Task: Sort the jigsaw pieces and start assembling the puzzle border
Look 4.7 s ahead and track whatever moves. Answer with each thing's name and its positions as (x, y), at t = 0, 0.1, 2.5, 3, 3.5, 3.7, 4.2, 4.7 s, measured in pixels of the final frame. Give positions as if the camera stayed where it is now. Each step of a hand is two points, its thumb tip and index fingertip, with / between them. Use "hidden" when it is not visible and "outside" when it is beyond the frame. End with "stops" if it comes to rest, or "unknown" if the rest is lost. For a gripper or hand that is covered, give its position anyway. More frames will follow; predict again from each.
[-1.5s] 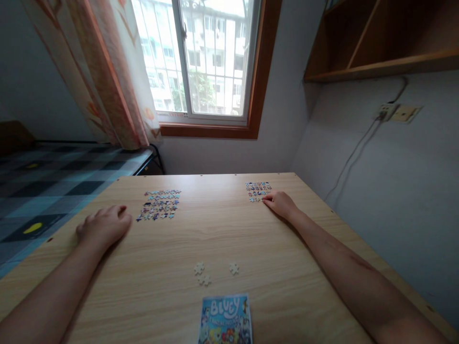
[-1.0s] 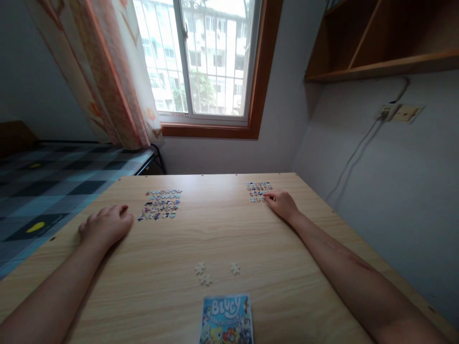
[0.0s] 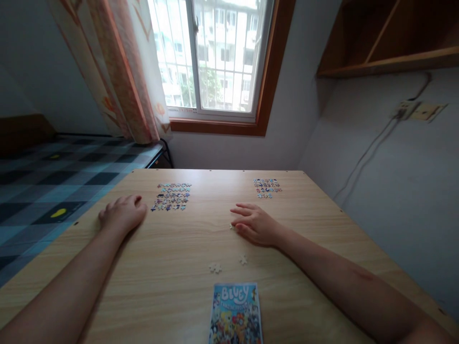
small jigsaw piece with pale back: (232, 226) (235, 225) (282, 196) (276, 195) stops
right hand: (237, 229)/(231, 231) (238, 226)/(236, 226) (286, 195)/(282, 194) (277, 195)/(274, 193) (276, 194)/(272, 193) (275, 194)/(272, 193) (279, 190)/(274, 188) (222, 270)/(222, 270)

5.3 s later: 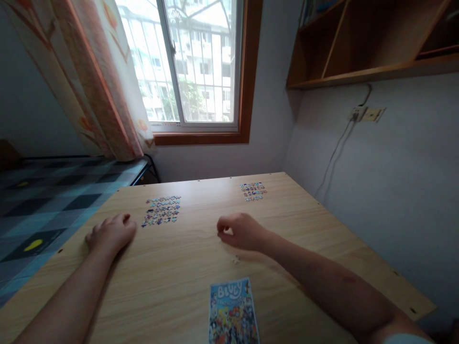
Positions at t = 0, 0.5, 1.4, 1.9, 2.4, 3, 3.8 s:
small jigsaw piece with pale back: (225, 230) (251, 214) (252, 224) (253, 231) stops
small jigsaw piece with pale back: (236, 259) (236, 259) (235, 254) (263, 197) (269, 198) (266, 196) (264, 196)
right hand: (224, 234)/(222, 234) (255, 219)/(250, 220) (239, 262)/(232, 261) (262, 198)/(258, 199) (273, 198)/(269, 198) (270, 196)/(268, 196) (268, 197)/(265, 197)

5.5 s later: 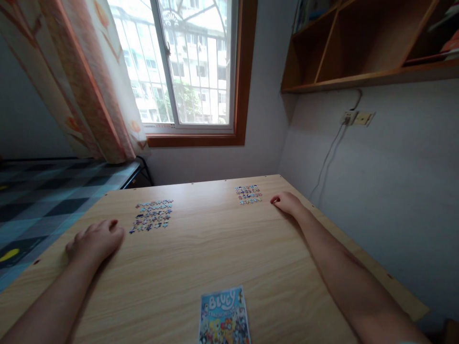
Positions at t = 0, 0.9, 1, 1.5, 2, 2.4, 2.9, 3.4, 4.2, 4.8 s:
small jigsaw piece with pale back: (274, 202) (264, 200) stops
right hand: (275, 204)/(271, 204) (267, 201)/(264, 200) (267, 202)/(263, 200) (267, 202)/(263, 200) (266, 200)/(263, 199) (266, 199)/(264, 198) (270, 197)/(268, 196) (275, 206)/(270, 199) (270, 229)/(270, 216) (271, 229)/(271, 216)

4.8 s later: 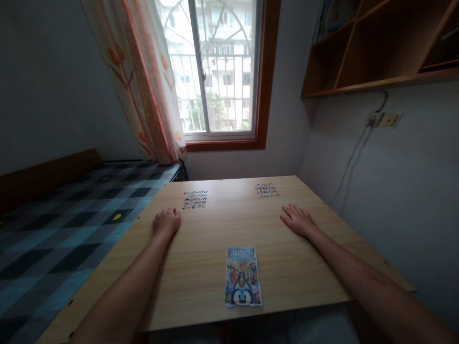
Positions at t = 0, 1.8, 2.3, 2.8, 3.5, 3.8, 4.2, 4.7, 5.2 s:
light blue jigsaw piece: (187, 197) (187, 197) (187, 197) (187, 197) (187, 197) (187, 197) (184, 196) (170, 203) (168, 214)
left hand: (177, 213)/(175, 212) (175, 217)/(175, 214) (174, 218)/(175, 216) (172, 219)/(174, 216) (174, 204)/(177, 202) unknown

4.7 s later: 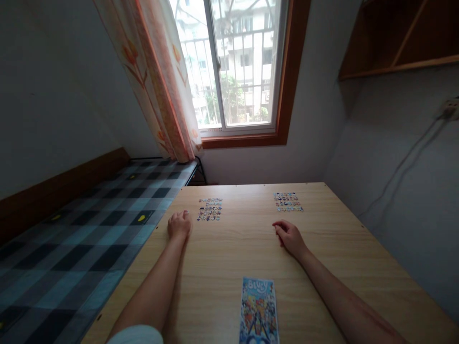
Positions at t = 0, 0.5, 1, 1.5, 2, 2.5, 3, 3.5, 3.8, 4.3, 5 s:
light blue jigsaw piece: (186, 212) (184, 225) (190, 232) (191, 233) (193, 233) (195, 232) (196, 234) (211, 238) (239, 239) (251, 231) (249, 231)
left hand: (185, 212)/(186, 214) (186, 231)/(182, 226) (189, 236)/(187, 232) (191, 237)/(189, 234) (192, 236)/(191, 234) (192, 236)/(192, 234) (193, 236)/(194, 235) (209, 239)/(212, 240) (235, 238)/(240, 240) (246, 228)/(249, 228) (246, 232)/(249, 233)
right hand: (275, 227)/(273, 226) (277, 226)/(275, 226) (278, 225)/(276, 225) (280, 225)/(278, 225) (281, 225)/(280, 224) (282, 225)/(280, 223) (281, 225)/(279, 224) (277, 226)/(275, 225) (275, 227)/(272, 227) (271, 224)/(268, 224) (261, 237)/(252, 232)

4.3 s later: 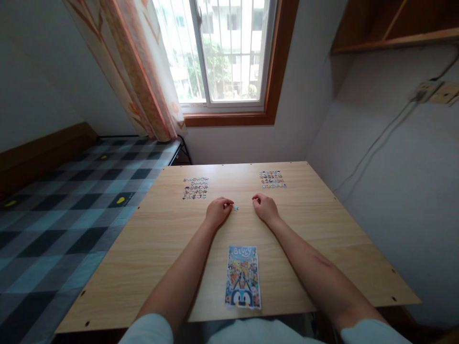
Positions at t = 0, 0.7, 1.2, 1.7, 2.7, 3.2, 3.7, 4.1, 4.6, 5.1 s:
colorful jigsaw edge piece: (203, 197) (203, 197) (203, 197) (205, 196) (226, 206) (226, 208) (239, 212) (242, 211) stops
left hand: (231, 206)/(234, 205) (231, 209)/(234, 210) (231, 209)/(233, 209) (217, 200)/(216, 197) (222, 207)/(227, 205) (224, 209)/(226, 210) (236, 213)/(238, 213) (240, 212)/(241, 212) stops
right hand: (255, 201)/(252, 201) (246, 213)/(237, 208) (244, 215)/(236, 210) (246, 213)/(238, 209) (246, 211)/(245, 210) (244, 209)/(242, 208) (244, 209)/(242, 208) (245, 207)/(241, 207) stops

